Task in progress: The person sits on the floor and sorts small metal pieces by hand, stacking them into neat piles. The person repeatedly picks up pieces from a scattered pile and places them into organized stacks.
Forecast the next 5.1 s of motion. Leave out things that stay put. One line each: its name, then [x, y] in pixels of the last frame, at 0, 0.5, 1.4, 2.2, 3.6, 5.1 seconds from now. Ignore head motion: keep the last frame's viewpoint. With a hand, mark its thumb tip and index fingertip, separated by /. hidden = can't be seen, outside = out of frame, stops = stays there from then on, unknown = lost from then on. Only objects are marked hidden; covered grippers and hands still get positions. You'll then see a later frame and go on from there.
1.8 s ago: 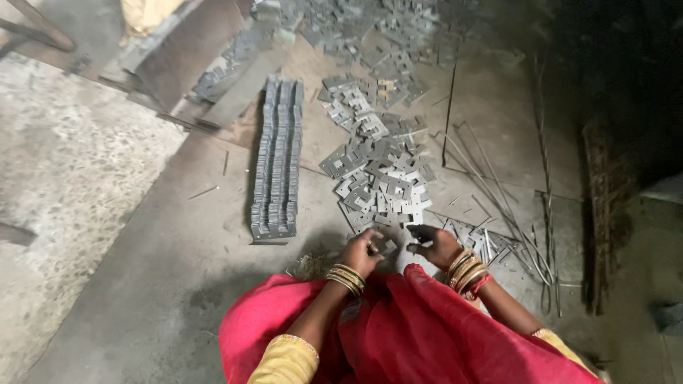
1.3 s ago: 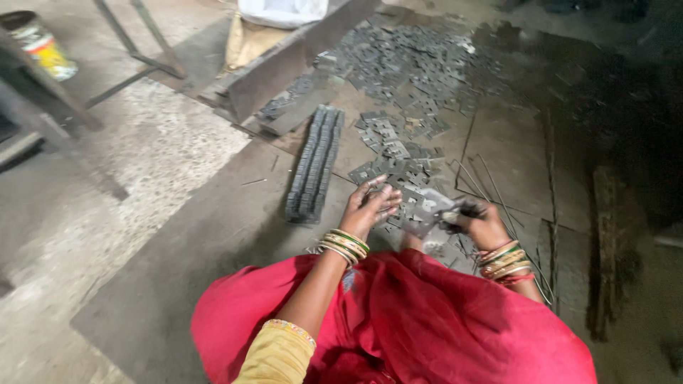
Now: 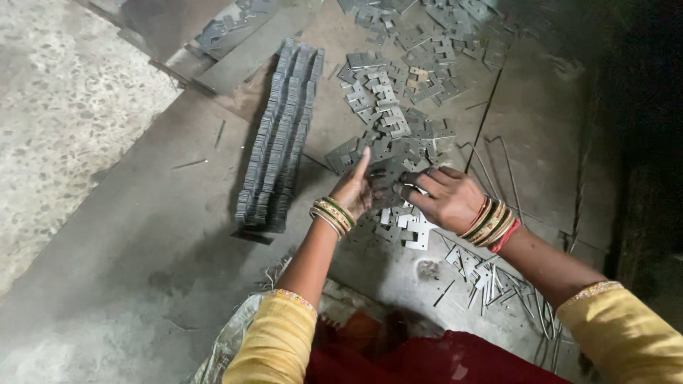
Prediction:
small stack of notched metal plates: hidden [373, 173] [383, 193] [367, 191] [380, 201] [372, 202]
left hand: [365, 152]/[386, 169] [376, 158]/[377, 157] [367, 164]/[388, 173] [356, 166]/[377, 175] [366, 172]/[391, 181] [354, 169]/[380, 184]
right hand: [430, 202]/[410, 185] [411, 198]/[417, 180] [427, 213]/[445, 207] [412, 193]/[416, 186] [436, 203]/[440, 183] [406, 196]/[414, 178]

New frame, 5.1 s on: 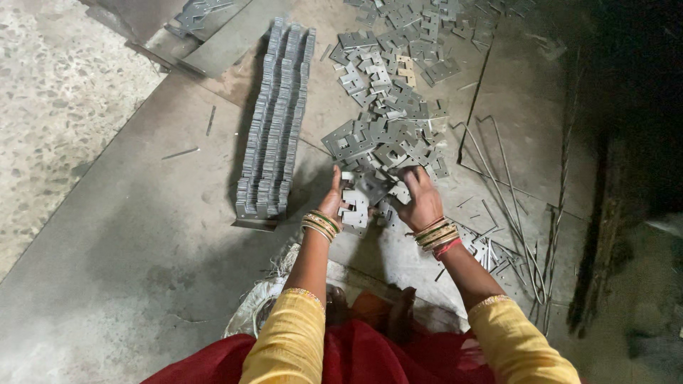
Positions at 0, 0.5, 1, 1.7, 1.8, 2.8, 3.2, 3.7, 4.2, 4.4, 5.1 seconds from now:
small stack of notched metal plates: [354, 205] [349, 197] [347, 199] [331, 194] [327, 195] [334, 206] [330, 204] [333, 204] [334, 205] [342, 207] [353, 212]
left hand: [333, 169]/[362, 183] [335, 167]/[360, 180] [326, 166]/[361, 178] [304, 170]/[329, 168] [297, 166]/[324, 165] [306, 172]/[336, 183] [309, 177]/[303, 186] [303, 177]/[305, 185] [308, 178]/[335, 185] [317, 183]/[324, 191] [335, 186]/[343, 198]
right hand: [392, 198]/[400, 178] [392, 194]/[392, 179] [389, 209]/[412, 194] [358, 191]/[359, 165] [353, 193]/[355, 165] [368, 203]/[370, 186] [394, 220]/[386, 213] [368, 219]/[379, 205] [385, 208]/[379, 189] [421, 198]/[414, 171] [420, 194]/[401, 174]

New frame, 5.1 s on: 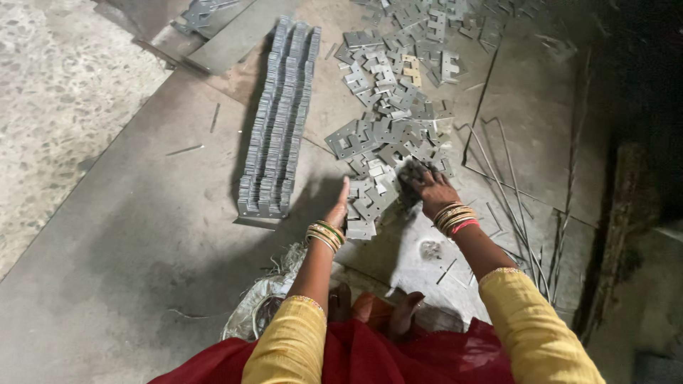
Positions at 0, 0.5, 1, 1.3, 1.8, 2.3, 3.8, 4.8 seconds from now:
small stack of notched metal plates: [361, 210] [358, 209] [361, 209] [361, 211] [352, 204] [346, 202] [343, 206] [339, 207]
left hand: [343, 184]/[350, 196] [370, 205]/[370, 204] [373, 205]/[375, 206] [352, 182]/[350, 184] [350, 183]/[355, 181] [337, 178]/[349, 185] [331, 177]/[343, 186] [322, 173]/[330, 181]
right hand: [428, 194]/[410, 174] [434, 194]/[436, 189] [398, 221]/[399, 206] [400, 214]/[400, 201] [407, 198]/[414, 189] [397, 192]/[402, 182] [387, 188]/[396, 180] [392, 210]/[387, 194]

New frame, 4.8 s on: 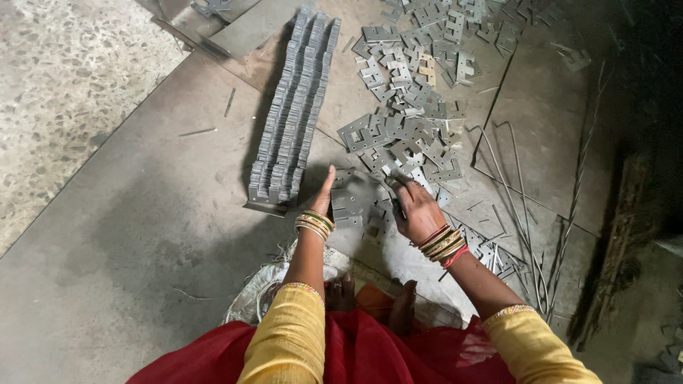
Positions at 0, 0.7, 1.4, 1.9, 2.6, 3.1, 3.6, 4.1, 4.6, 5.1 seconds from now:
small stack of notched metal plates: [346, 202] [350, 202] [351, 202] [346, 200] [343, 199] [342, 203] [340, 202] [343, 200] [377, 220] [359, 217]
left hand: [331, 167]/[337, 175] [339, 176]/[340, 183] [351, 184]/[361, 183] [348, 183]/[359, 189] [335, 179]/[345, 185] [330, 176]/[329, 181] [339, 190]/[349, 193] [357, 197]/[356, 201] [377, 241]/[364, 208] [309, 174]/[338, 166]
right hand: [399, 207]/[396, 190] [407, 204]/[393, 186] [412, 198]/[399, 180] [390, 199]/[383, 174] [369, 200]/[384, 190] [385, 199]/[383, 180] [392, 210]/[395, 195] [384, 207]/[384, 186] [382, 238]/[388, 199] [363, 237]/[385, 193]

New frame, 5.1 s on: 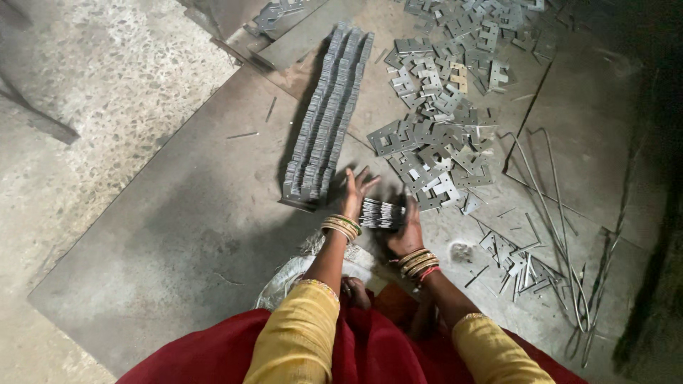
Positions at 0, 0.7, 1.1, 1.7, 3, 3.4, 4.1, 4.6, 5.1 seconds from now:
small stack of notched metal plates: [381, 214] [375, 209] [376, 209] [375, 205] [375, 197] [352, 199] [298, 195] stops
left hand: [337, 172]/[365, 167] [351, 167]/[374, 171] [362, 185]/[352, 138] [292, 192]/[306, 160] [294, 196]/[288, 138] [272, 190]/[263, 164] [282, 190]/[278, 191] [286, 180]/[278, 171] [292, 184]/[281, 165]
right hand: [383, 232]/[406, 190] [377, 227]/[397, 187] [386, 230]/[387, 194] [380, 225]/[389, 193] [387, 222]/[387, 199] [362, 214]/[366, 198] [300, 216]/[302, 177] [290, 223]/[303, 182] [285, 232]/[301, 184]

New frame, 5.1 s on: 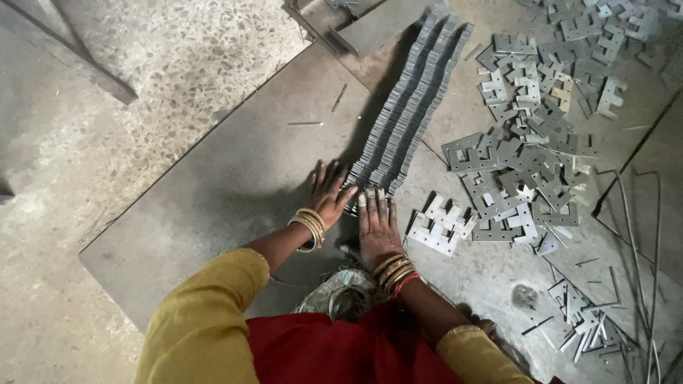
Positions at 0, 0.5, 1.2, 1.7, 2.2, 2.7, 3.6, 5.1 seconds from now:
notched metal plate: [433, 234] [433, 234] [433, 234] [433, 234] [446, 211] [391, 221] hidden hidden
left hand: [353, 191]/[344, 167] [345, 160]/[343, 161] [362, 161]/[348, 137] [332, 204]/[341, 197] [325, 200]/[334, 199] [329, 195]/[335, 193] [351, 196]/[344, 178] [350, 199]/[348, 181]
right hand: [339, 243]/[364, 195] [374, 204]/[417, 186] [439, 215]/[441, 194] [451, 230]/[460, 210] [450, 220]/[457, 208] [403, 231]/[407, 218] [362, 221]/[364, 193] [351, 239]/[363, 206]

